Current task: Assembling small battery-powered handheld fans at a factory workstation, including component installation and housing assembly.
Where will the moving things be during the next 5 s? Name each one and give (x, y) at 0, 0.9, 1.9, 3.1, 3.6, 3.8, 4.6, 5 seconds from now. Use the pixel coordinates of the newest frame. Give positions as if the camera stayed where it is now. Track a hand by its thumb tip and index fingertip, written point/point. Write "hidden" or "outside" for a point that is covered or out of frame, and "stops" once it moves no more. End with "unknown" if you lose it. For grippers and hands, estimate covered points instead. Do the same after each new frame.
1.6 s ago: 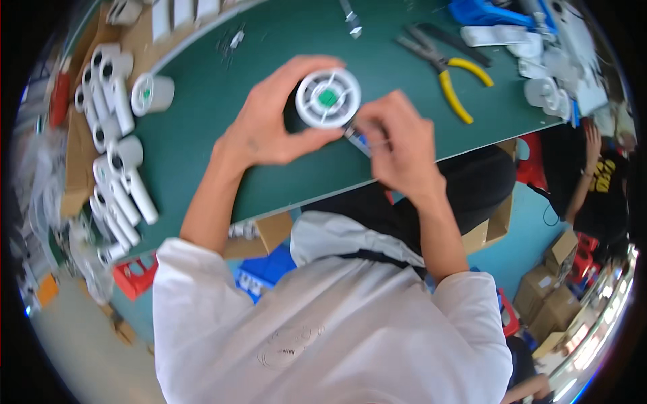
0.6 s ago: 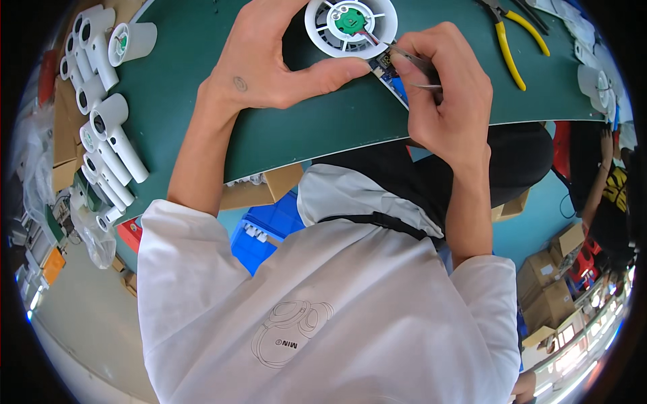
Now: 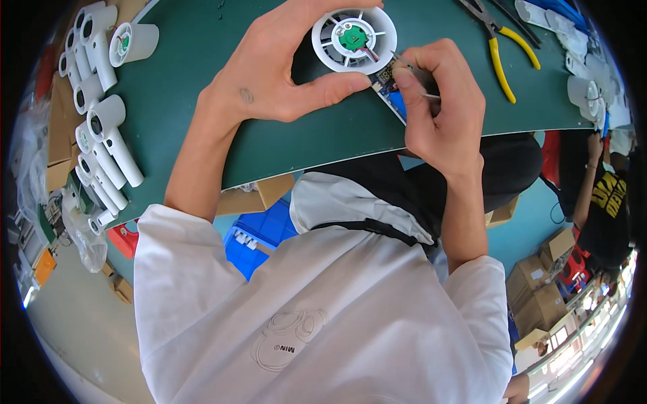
open white fan with blue battery: (372, 66) (371, 66) (375, 72) (397, 59) (404, 54) (404, 50) (413, 45) (410, 52)
metal tweezers: (420, 81) (426, 84) (422, 99) hidden hidden hidden hidden hidden
left hand: (361, 74)/outside (361, 74)/outside (354, 82)/(378, 7) (53, 86)/(51, 87) (46, 79)/(49, 78) outside (407, 59)/(407, 4) (406, 66)/(406, 7)
right hand: (404, 71)/(405, 63) (404, 71)/(404, 65) (403, 81)/(401, 73) (425, 61)/(428, 65) (430, 58)/(431, 63) (431, 54)/(432, 56) (439, 52)/(440, 57) (438, 54)/(441, 62)

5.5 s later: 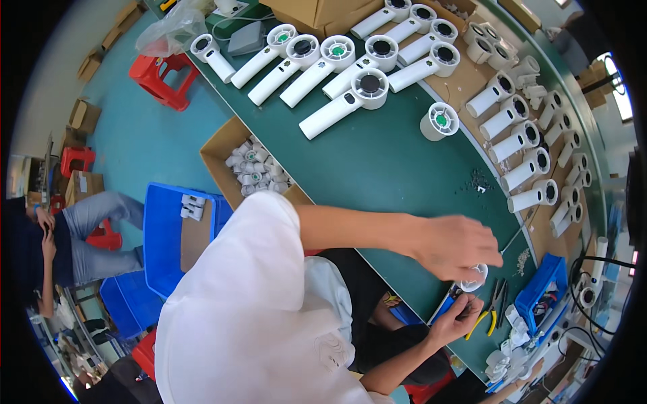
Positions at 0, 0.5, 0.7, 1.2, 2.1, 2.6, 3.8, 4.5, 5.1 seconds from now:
open white fan with blue battery: (460, 286) (460, 285) (460, 285) (461, 283) (462, 282) (459, 282) (477, 278) (484, 282) (489, 281)
white handheld fan: (212, 58) (212, 58) (213, 55) (349, 135) (275, 115) (246, 103) (186, 88) hidden hidden
white handheld fan: (346, 103) (346, 103) (346, 103) (346, 103) (259, 77) (223, 88) hidden hidden hidden
large blue plastic crate: (183, 234) (183, 234) (183, 234) (183, 234) (183, 234) (183, 234) (183, 234) (189, 241) (191, 245)
left hand: (470, 271)/(490, 257) (236, 51)/(207, 66) (232, 56)/(220, 71) (317, 151)/(320, 125) (282, 146)/(270, 128) (253, 127)/(233, 118) (196, 98)/(173, 93) (240, 243)/(227, 237) (224, 244)/(222, 238)
right hand: (466, 297)/(463, 299) (467, 295)/(462, 300) (466, 296)/(461, 301) (467, 295)/(463, 299) (468, 294)/(464, 298) (464, 294)/(461, 295) (482, 290)/(484, 286) (489, 292)/(491, 288) (494, 292)/(499, 289)

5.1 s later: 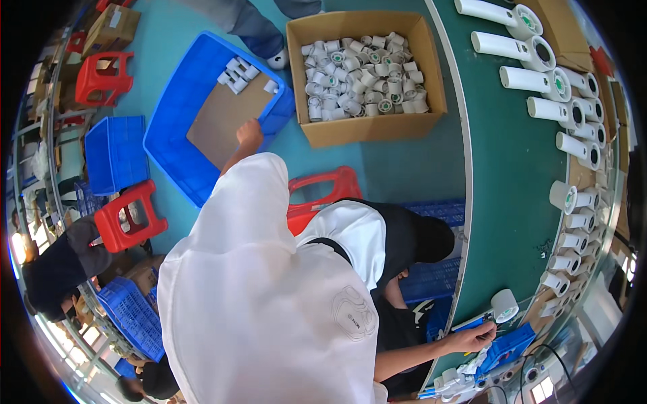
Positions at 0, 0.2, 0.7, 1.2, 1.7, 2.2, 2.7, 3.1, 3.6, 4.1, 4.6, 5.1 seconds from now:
open white fan with blue battery: (492, 313) (493, 313) (490, 305) (480, 306) (490, 306) (487, 305) (486, 305) (506, 312) (507, 313) (516, 304) (501, 310) (497, 311)
metal tweezers: hidden hidden hidden (473, 328) (482, 318) (477, 320) (477, 320) (474, 364) (479, 366) (491, 316) (480, 321) hidden
large blue plastic crate: (217, 119) (220, 128) (239, 139) (389, 225) stops
left hand: (256, 132)/(254, 125) (260, 162)/(259, 156) (273, 180)/(269, 180) (460, 257)/(456, 258) (500, 307)/(514, 304) (483, 303)/(509, 302) (480, 300)/(509, 302) (531, 295)/(522, 288) (532, 291)/(520, 290) (514, 300)/(528, 286) (493, 302)/(511, 299) (514, 303)/(523, 293)
right hand: (493, 325)/(493, 323) (491, 327)/(492, 324) (488, 320)/(487, 317) (478, 317)/(476, 316) (483, 312)/(484, 312) (478, 312)/(481, 314) (476, 313)/(481, 314) (485, 353)/(486, 332) (496, 346)/(497, 336) (491, 306)/(512, 314) (480, 306)/(504, 312) (480, 303)/(498, 307)

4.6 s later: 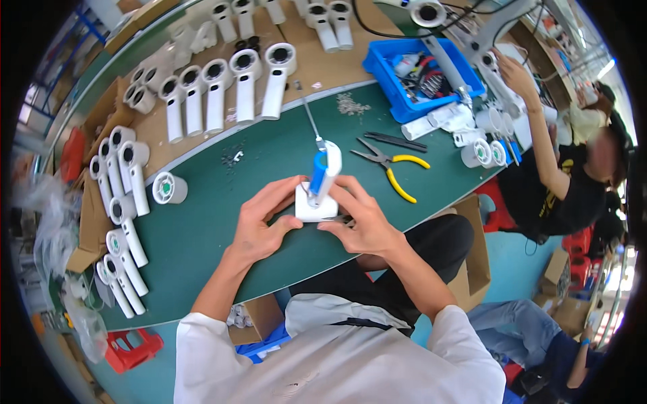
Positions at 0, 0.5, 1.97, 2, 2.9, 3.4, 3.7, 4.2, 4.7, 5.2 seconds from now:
open white fan with blue battery: (320, 188) (334, 178) (305, 211) (305, 212) (280, 225) (309, 199) (304, 203) (274, 215) (273, 210) (291, 186)
metal tweezers: (342, 219) hidden (344, 204) (343, 204) (343, 201) (344, 199) hidden hidden hidden (324, 198)
left hand: (304, 223)/(299, 181) (287, 203)/(287, 163) (290, 217)/(284, 163) (289, 214)/(286, 161) (249, 179)/(275, 179) (261, 95)/(251, 81) (277, 153)/(298, 149) (241, 168)/(276, 176) (234, 163)/(269, 164) (260, 172)/(265, 141)
right hand: (322, 227)/(318, 186) (323, 222)/(327, 180) (334, 197)/(306, 209) (332, 197)/(305, 208) (285, 239)/(284, 229) (326, 199)/(306, 200) (320, 205)/(303, 204) (279, 241)/(283, 228) (281, 231)/(280, 220) (312, 196)/(295, 192)

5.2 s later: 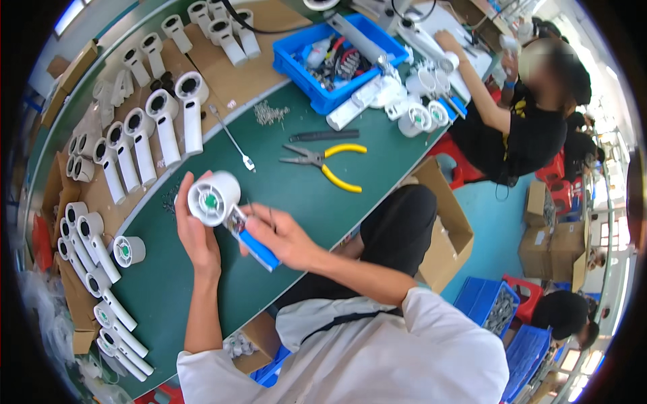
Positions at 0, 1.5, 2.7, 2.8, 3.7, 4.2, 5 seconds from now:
open white fan with blue battery: (231, 215) (241, 222) (249, 201) stops
metal tweezers: (265, 217) (283, 215) (285, 199) (287, 199) (291, 200) (279, 203) (284, 200)
left hand: (195, 212)/(196, 178) (226, 234)/(204, 177) (238, 210)/(229, 186) (239, 210)/(228, 185) (244, 210)/(231, 188) (248, 216)/(231, 184) (246, 218)/(229, 184)
right hand: (251, 219)/(236, 219) (256, 229)/(253, 213) (264, 206)/(258, 195) (262, 206)/(260, 199) (266, 206)/(266, 210) (261, 210)/(262, 208) (263, 211)/(265, 208)

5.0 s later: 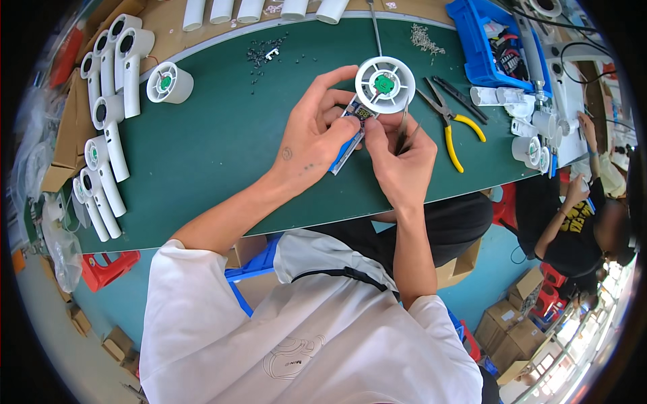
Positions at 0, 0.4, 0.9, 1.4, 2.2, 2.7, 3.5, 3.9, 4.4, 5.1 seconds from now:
open white fan with blue battery: (369, 108) (367, 106) (367, 104) (362, 101) (346, 75) (374, 94) (366, 114) (366, 117) (384, 118) hidden
metal tweezers: (404, 129) (397, 122) (395, 119) (398, 121) (395, 129) stops
left hand: (356, 120)/(356, 73) (355, 118)/(353, 70) (355, 119)/(352, 71) (349, 113)/(345, 68) (348, 97)/(322, 43) (349, 100)/(333, 48) (346, 100)/(345, 48) (350, 102)/(346, 51) (347, 96)/(351, 52) (315, 79)/(330, 55)
right hand: (370, 125)/(372, 123) (367, 122)/(373, 123) (367, 118)/(372, 122) (365, 114)/(366, 121) (409, 117)/(409, 107) (367, 128)/(365, 105) (395, 116)/(351, 114) (401, 118)/(348, 114) (400, 117)/(363, 115) (219, 298)/(202, 289)

